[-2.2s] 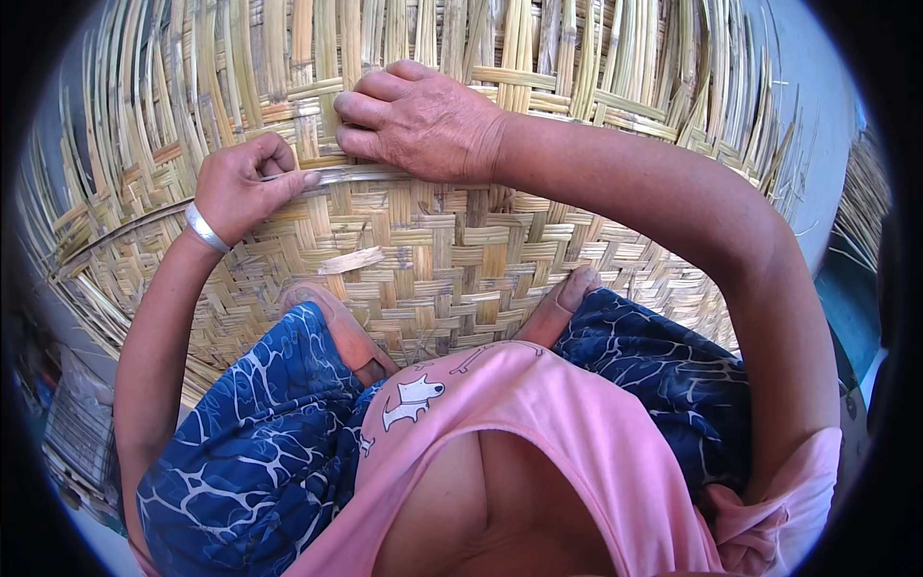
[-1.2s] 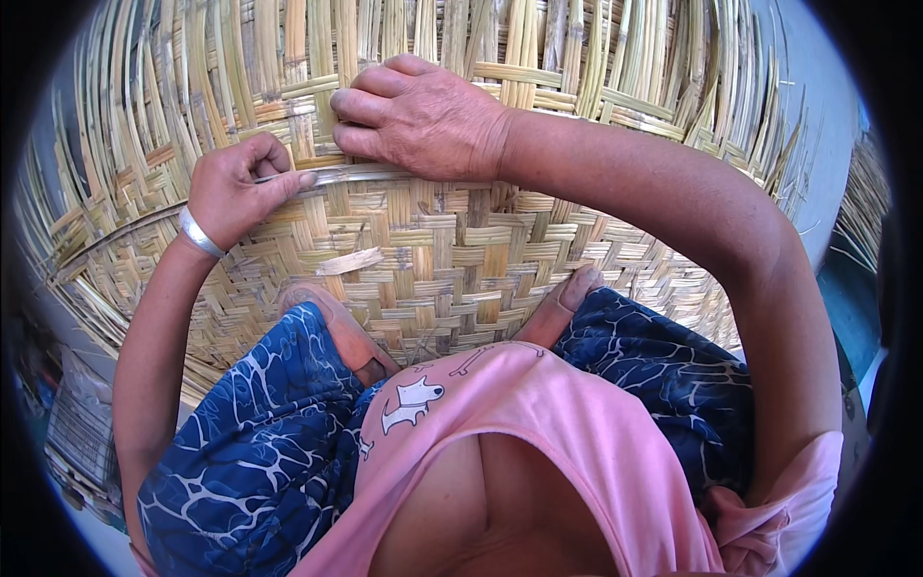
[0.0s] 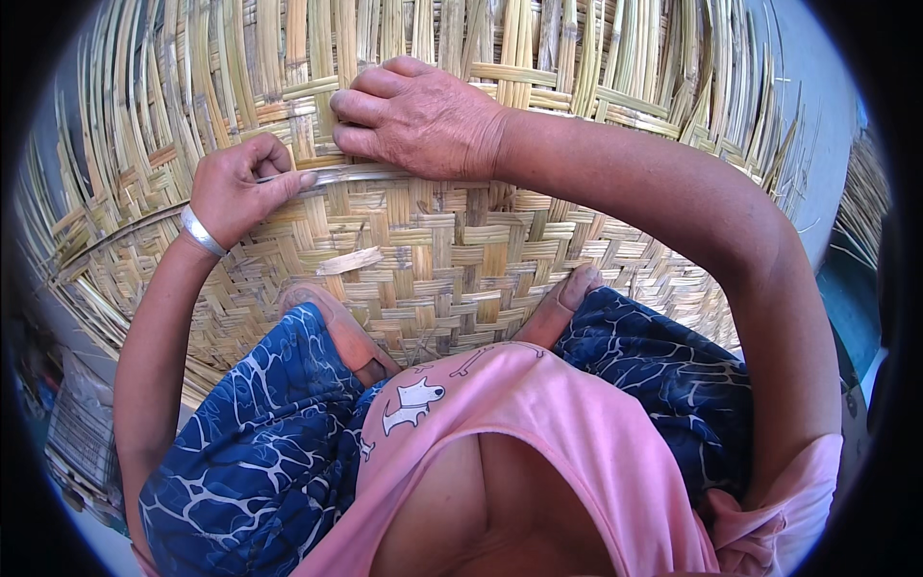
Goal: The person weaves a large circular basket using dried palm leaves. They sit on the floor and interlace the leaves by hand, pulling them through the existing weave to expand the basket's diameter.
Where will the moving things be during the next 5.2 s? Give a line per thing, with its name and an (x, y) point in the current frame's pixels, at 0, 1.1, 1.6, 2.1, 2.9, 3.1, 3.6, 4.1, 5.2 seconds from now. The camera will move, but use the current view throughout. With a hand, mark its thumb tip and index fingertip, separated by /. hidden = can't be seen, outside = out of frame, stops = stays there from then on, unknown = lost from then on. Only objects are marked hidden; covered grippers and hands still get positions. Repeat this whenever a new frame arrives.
long narrow dried leaf strip: (366, 173) (366, 170) (362, 175) (346, 226) (340, 223) (334, 196) (470, 138) (527, 147) (366, 189)
left hand: (301, 181)/(278, 178) (301, 181)/(279, 178) (311, 186)/(286, 185) (328, 233)/(290, 230) (323, 227)/(307, 213) (320, 190)/(296, 186) (246, 192)/(216, 204) (237, 202)/(217, 215) (182, 225)/(165, 212)

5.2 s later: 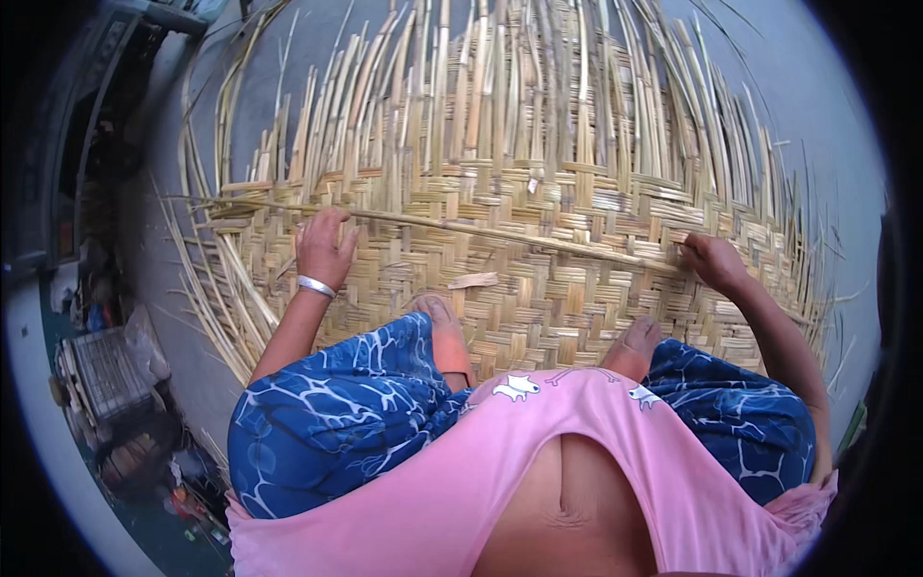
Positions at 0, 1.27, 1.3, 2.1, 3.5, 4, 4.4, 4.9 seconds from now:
long narrow dried leaf strip: (498, 234) (420, 225) (418, 229) (421, 227) (611, 262) stops
wide split dried leaf strip: (245, 296) (273, 371) (273, 379) (260, 413) (827, 176) hidden (600, 459) (668, 434)
left hand: (351, 234)/(342, 219) (277, 345)/(288, 348) (274, 351)/(286, 352) (251, 356)/(267, 355) (540, 354)/(538, 337) (600, 352)/(586, 331) (545, 299)/(542, 285) (524, 269)/(551, 252)
right hand: (685, 251)/(691, 253) (573, 297)/(575, 287) (571, 293)/(573, 284) (579, 295)/(582, 288) (831, 119)/(817, 119) (834, 310)/(826, 310) (803, 363)/(793, 363) (734, 254)/(713, 229)

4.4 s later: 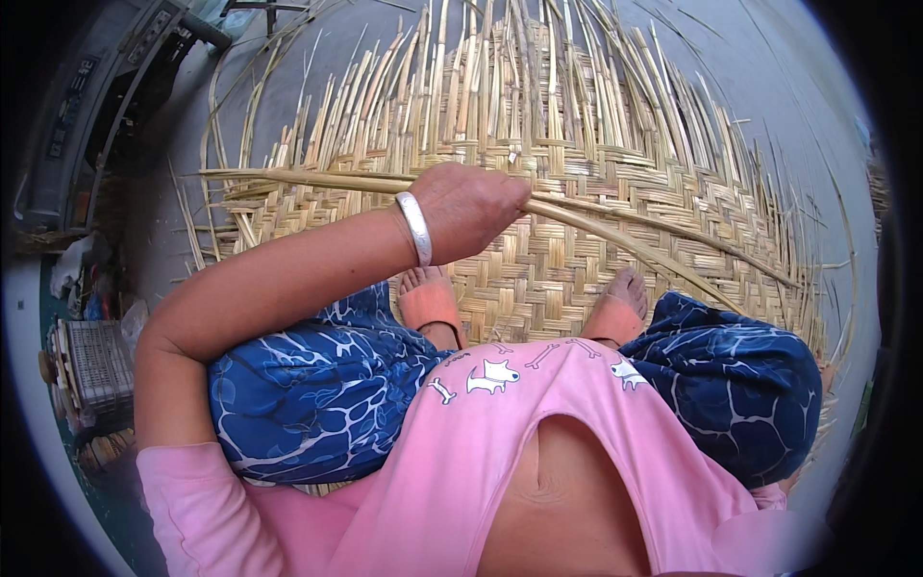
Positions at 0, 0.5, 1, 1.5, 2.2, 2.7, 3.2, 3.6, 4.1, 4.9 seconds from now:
wide split dried leaf strip: (555, 213) (554, 192) (553, 113) (546, 144) (553, 151) (556, 161) (543, 126) (638, 73) (621, 47) (611, 38)
left hand: (513, 211)/(509, 200) (488, 171)/(508, 151) (499, 114)/(485, 117) (501, 144)/(487, 134) (497, 146)/(482, 128) (483, 144)/(472, 133) (451, 98)/(438, 93) (476, 64)/(474, 51) (484, 57)/(467, 51) (494, 51)/(477, 44)
right hand: (802, 330)/(792, 333) (687, 166)/(670, 164) (597, 124)/(613, 133) (585, 156)/(602, 152) (602, 178)/(617, 171) (623, 193)/(623, 193) (637, 177)/(638, 183) (656, 117)/(647, 119) (613, 64)/(605, 62) (608, 51)/(599, 53)

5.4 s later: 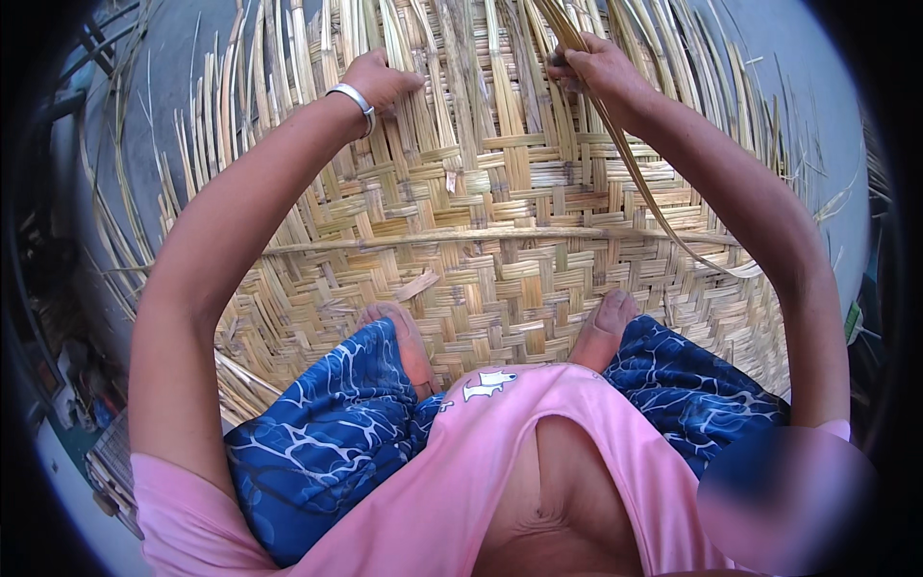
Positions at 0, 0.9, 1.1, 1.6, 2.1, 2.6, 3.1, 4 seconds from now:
wide split dried leaf strip: (565, 32) (568, 26) (579, 14) (604, 16) (636, 8) (637, 11) (661, 9) (464, 14)
left hand: (425, 79)/(407, 75) (374, 9)/(407, 22) (396, 16)/(431, 37) outside/(500, 11) outside/(514, 4) outside outside outside
right hand: (564, 50)/(553, 51) (567, 52)/(557, 51) (576, 46)/(564, 41) (595, 45)/(583, 40) (626, 46)/(615, 41) (628, 48)/(617, 45) (629, 45)/(623, 42) (543, 66)/(541, 76)

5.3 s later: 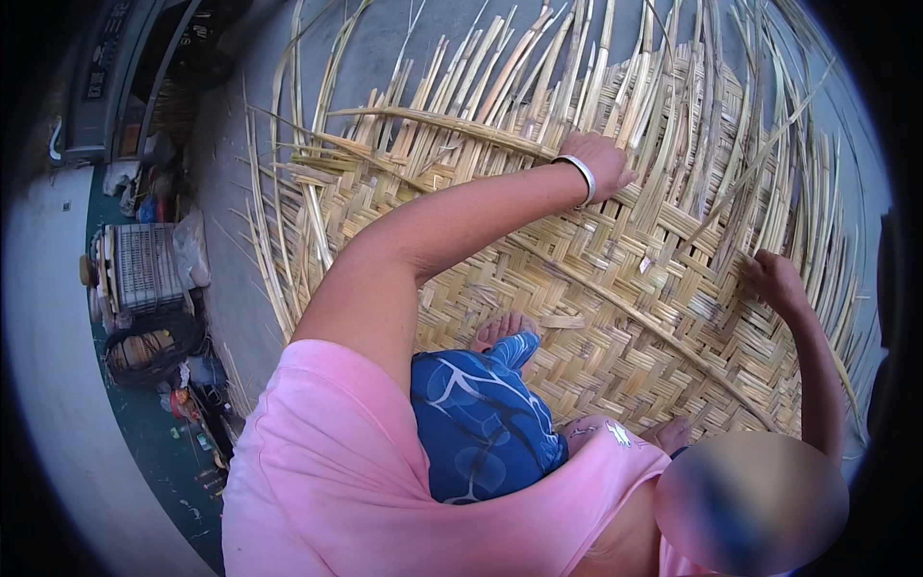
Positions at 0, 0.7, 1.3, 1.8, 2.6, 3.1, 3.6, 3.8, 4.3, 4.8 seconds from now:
wide split dried leaf strip: (642, 195) (669, 216) (668, 232) (666, 234) (627, 212) (610, 204) (617, 203) (624, 201) (639, 204) (637, 199)
left hand: (628, 180)/(609, 171) (618, 183)/(590, 174) (611, 206)/(583, 195) (610, 204)/(582, 192) (520, 257)/(518, 256) (459, 128)/(484, 140) (552, 142)/(545, 124) (579, 139)/(554, 127) (614, 132)/(608, 143) (617, 157)/(614, 149)
right hand: (749, 261)/(759, 276) (737, 250)/(750, 258) (731, 270)/(743, 276) (725, 273)/(733, 275) (638, 214)/(623, 196) (606, 209)/(610, 203) (609, 199)/(618, 201) (616, 197)/(625, 199) (625, 197)/(639, 201) (622, 194)/(636, 195)

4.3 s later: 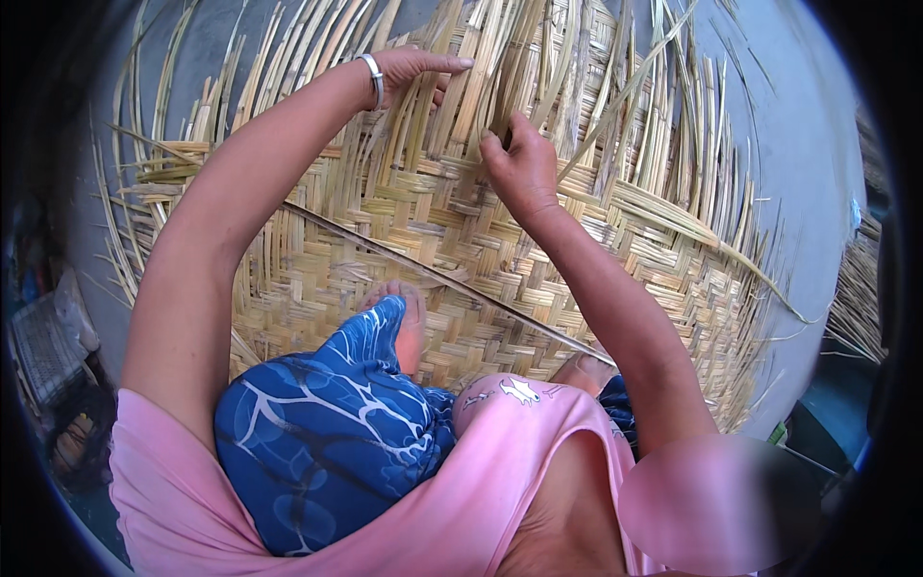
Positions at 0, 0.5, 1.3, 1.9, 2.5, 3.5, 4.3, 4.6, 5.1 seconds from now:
wide split dried leaf strip: (505, 140) (502, 134) (489, 141) (473, 126) (464, 125) (444, 149) (386, 137) (382, 131) (383, 130)
left hand: (469, 66)/(461, 78) (473, 93)/(470, 83) (498, 33)/(490, 31) (357, 43)/(363, 32) (337, 45)/(336, 50) (247, 113)/(257, 112) (275, 55)/(303, 64) (311, 45)/(332, 59) (334, 78)/(325, 69)
right hand: (488, 135)/(505, 136) (484, 132)/(500, 129) (481, 154)/(468, 118) (477, 146)/(466, 125) (477, 142)/(482, 136) (484, 153)/(481, 144) (345, 132)/(357, 126) (351, 119)/(363, 115) (358, 120)/(371, 117)

